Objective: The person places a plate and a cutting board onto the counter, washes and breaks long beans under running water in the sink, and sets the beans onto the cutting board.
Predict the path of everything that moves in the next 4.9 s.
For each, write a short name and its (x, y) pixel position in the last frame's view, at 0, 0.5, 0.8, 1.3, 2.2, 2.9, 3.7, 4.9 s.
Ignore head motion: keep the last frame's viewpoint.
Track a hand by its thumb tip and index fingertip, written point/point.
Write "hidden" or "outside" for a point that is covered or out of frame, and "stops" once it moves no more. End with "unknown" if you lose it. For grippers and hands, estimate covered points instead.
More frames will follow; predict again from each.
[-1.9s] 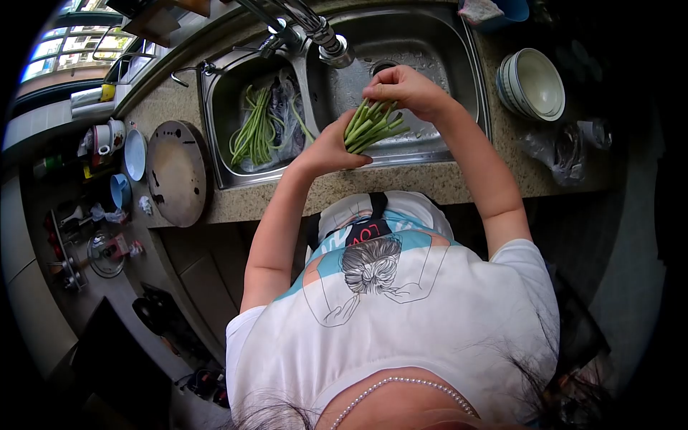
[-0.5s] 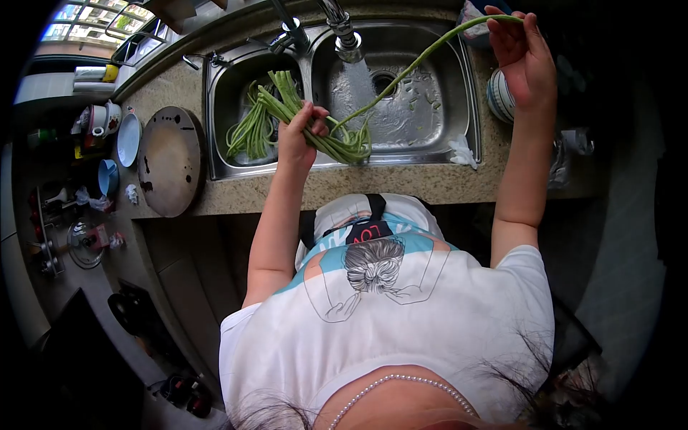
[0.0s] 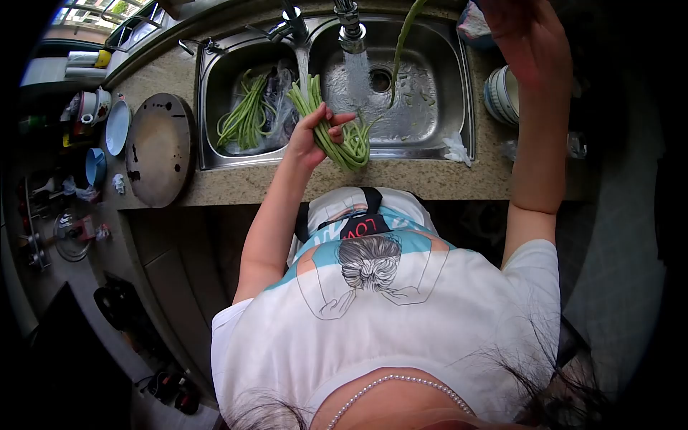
bunch of long green beans: (328, 134) (351, 107) (315, 96) (323, 105) (348, 112) (361, 103) (369, 91) (374, 78)
single long green bean: (406, 27) (432, 140) (408, 133) (359, 140) hidden hidden hidden hidden
left hand: (319, 104)/(325, 117) (330, 74)/(345, 79) (293, 73)/(303, 68) (335, 92)/(335, 85) (366, 111)/(364, 111) (374, 101)/(378, 95) (377, 84)/(386, 84) (388, 70)/(390, 68)
right hand: outside (551, 82)/(533, 109) (497, 129)/(496, 140) (397, 105)/(396, 92) (404, 48)/(400, 50) (371, 69)/(362, 78) (374, 59)/(361, 56) (367, 48)/(365, 53)

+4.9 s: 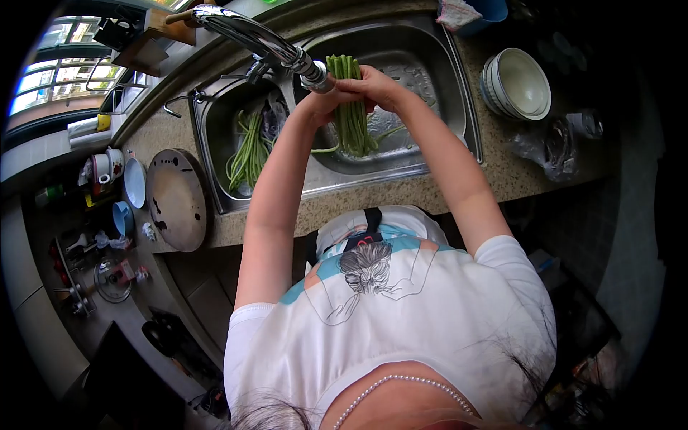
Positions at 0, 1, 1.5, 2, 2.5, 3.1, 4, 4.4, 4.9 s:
bunch of long green beans: (350, 111) (408, 57) (353, 113) (335, 144) (329, 148) (332, 146) (338, 142) (336, 142) (332, 143)
left hand: (363, 98)/(367, 93) (377, 116)/(379, 111) (333, 120)/(340, 105) (340, 131)/(344, 141) (334, 146)/(339, 158) (333, 144)/(344, 140) (343, 143)/(355, 148) (342, 137)/(355, 157) (340, 135)/(347, 152)
right hand: (333, 83)/(336, 85) outside (339, 75)/(335, 82) (321, 116)/(315, 109) (362, 65)/(348, 70) (326, 120)/(314, 118) (328, 109)/(327, 111) (321, 128)/(315, 124) (389, 52)/(384, 53)

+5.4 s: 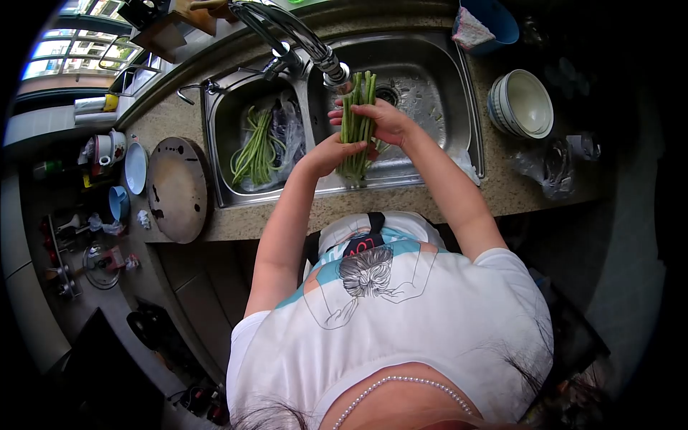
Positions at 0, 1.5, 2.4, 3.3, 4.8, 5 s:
bunch of long green beans: (357, 129) (392, 92) (317, 83) (312, 159) (360, 127) (355, 143)
left hand: (366, 142)/(371, 139) (362, 138)/(355, 124) (336, 77)/(337, 81) (314, 140)/(322, 133) (342, 105)/(342, 111) (336, 122)/(338, 123)
right hand: (353, 109)/(341, 103) (421, 34)/(416, 47) (343, 110)/(347, 100) (334, 138)/(331, 137) (387, 87)/(379, 93) (371, 94)/(364, 98)

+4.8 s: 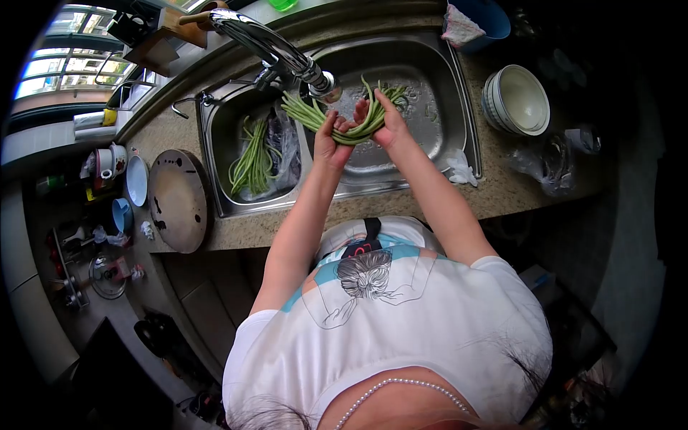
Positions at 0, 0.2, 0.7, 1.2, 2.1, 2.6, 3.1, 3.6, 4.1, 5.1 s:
bunch of long green beans: (350, 133) (346, 151) (368, 127) (338, 130) (337, 143) (356, 144) (344, 157) (351, 150) stops
left hand: (332, 113)/(332, 119) (327, 131)/(329, 131) (343, 134)/(317, 137) (356, 145)/(344, 119) (348, 168)/(344, 158) (356, 171)/(353, 159) (347, 170)/(340, 164) (343, 168)/(337, 163) (341, 169)/(336, 163) (343, 172)/(335, 171)
right hand: (376, 92)/(368, 98) (359, 100)/(353, 105) (358, 103)/(359, 109) (330, 126)/(330, 130) (351, 138)/(356, 152) (389, 94)/(383, 99) (365, 140)/(375, 133) (397, 82)/(389, 89) (380, 117)/(385, 113) (398, 99)/(395, 112)

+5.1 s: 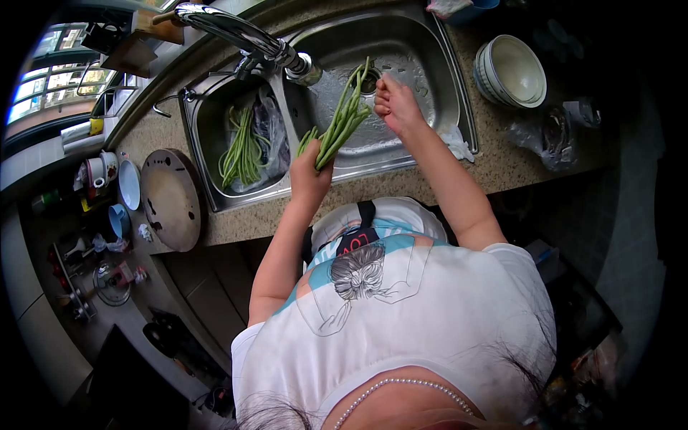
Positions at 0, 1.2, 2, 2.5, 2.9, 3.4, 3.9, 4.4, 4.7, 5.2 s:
bunch of long green beans: (337, 131) (321, 146) (315, 147) (317, 142) (322, 142) (318, 144) (294, 159) (278, 162) (273, 169) (269, 169)
left hand: (331, 155)/(322, 155) (317, 169)/(311, 163) (316, 168)/(313, 159) (323, 165)/(319, 156) (332, 162)/(328, 149) (329, 166)/(325, 153) (308, 177)/(299, 175) (291, 179)/(287, 175) (288, 186)/(282, 185) (285, 184)/(280, 184)
right hand: (384, 75)/(382, 88) (418, 41)/(418, 50) (386, 129)/(397, 127) (417, 56)/(415, 67) (349, 135)/(345, 129) (400, 77)/(398, 79) (395, 106)/(386, 100) (374, 110)/(376, 114) (398, 81)/(395, 90) (352, 138)/(352, 131)

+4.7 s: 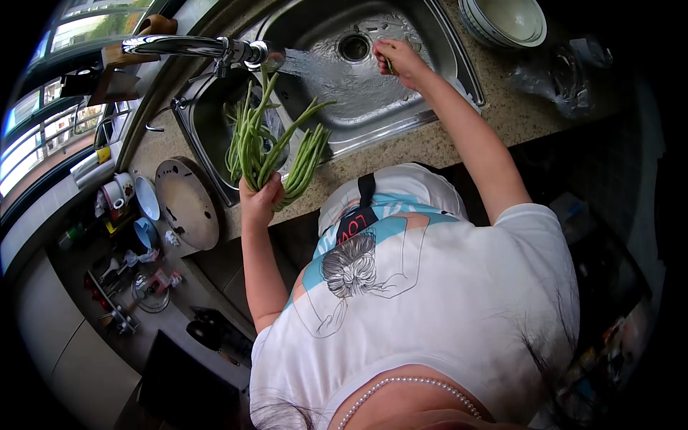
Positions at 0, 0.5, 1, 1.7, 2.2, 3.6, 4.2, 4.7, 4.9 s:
bunch of long green beans: (260, 161) (257, 162) (295, 154) (312, 156) (307, 136) (255, 87) (279, 110) (290, 96) (303, 76)
left hand: (278, 175)/(272, 175) (273, 174)/(269, 174) (306, 178)/(299, 170) (318, 181)/(313, 165) (317, 165)/(312, 150) (190, 109)/(204, 104) (237, 112)/(246, 112) (268, 115)/(256, 104) (275, 89)/(263, 77)
right hand: (377, 41)/(375, 51) (339, 112)/(338, 104) (391, 37)/(392, 46) (333, 82)/(335, 83) (407, 56)/(414, 39) (348, 57)/(349, 52) (287, 65)/(280, 70) (286, 62)/(277, 60) (304, 54)/(297, 48)

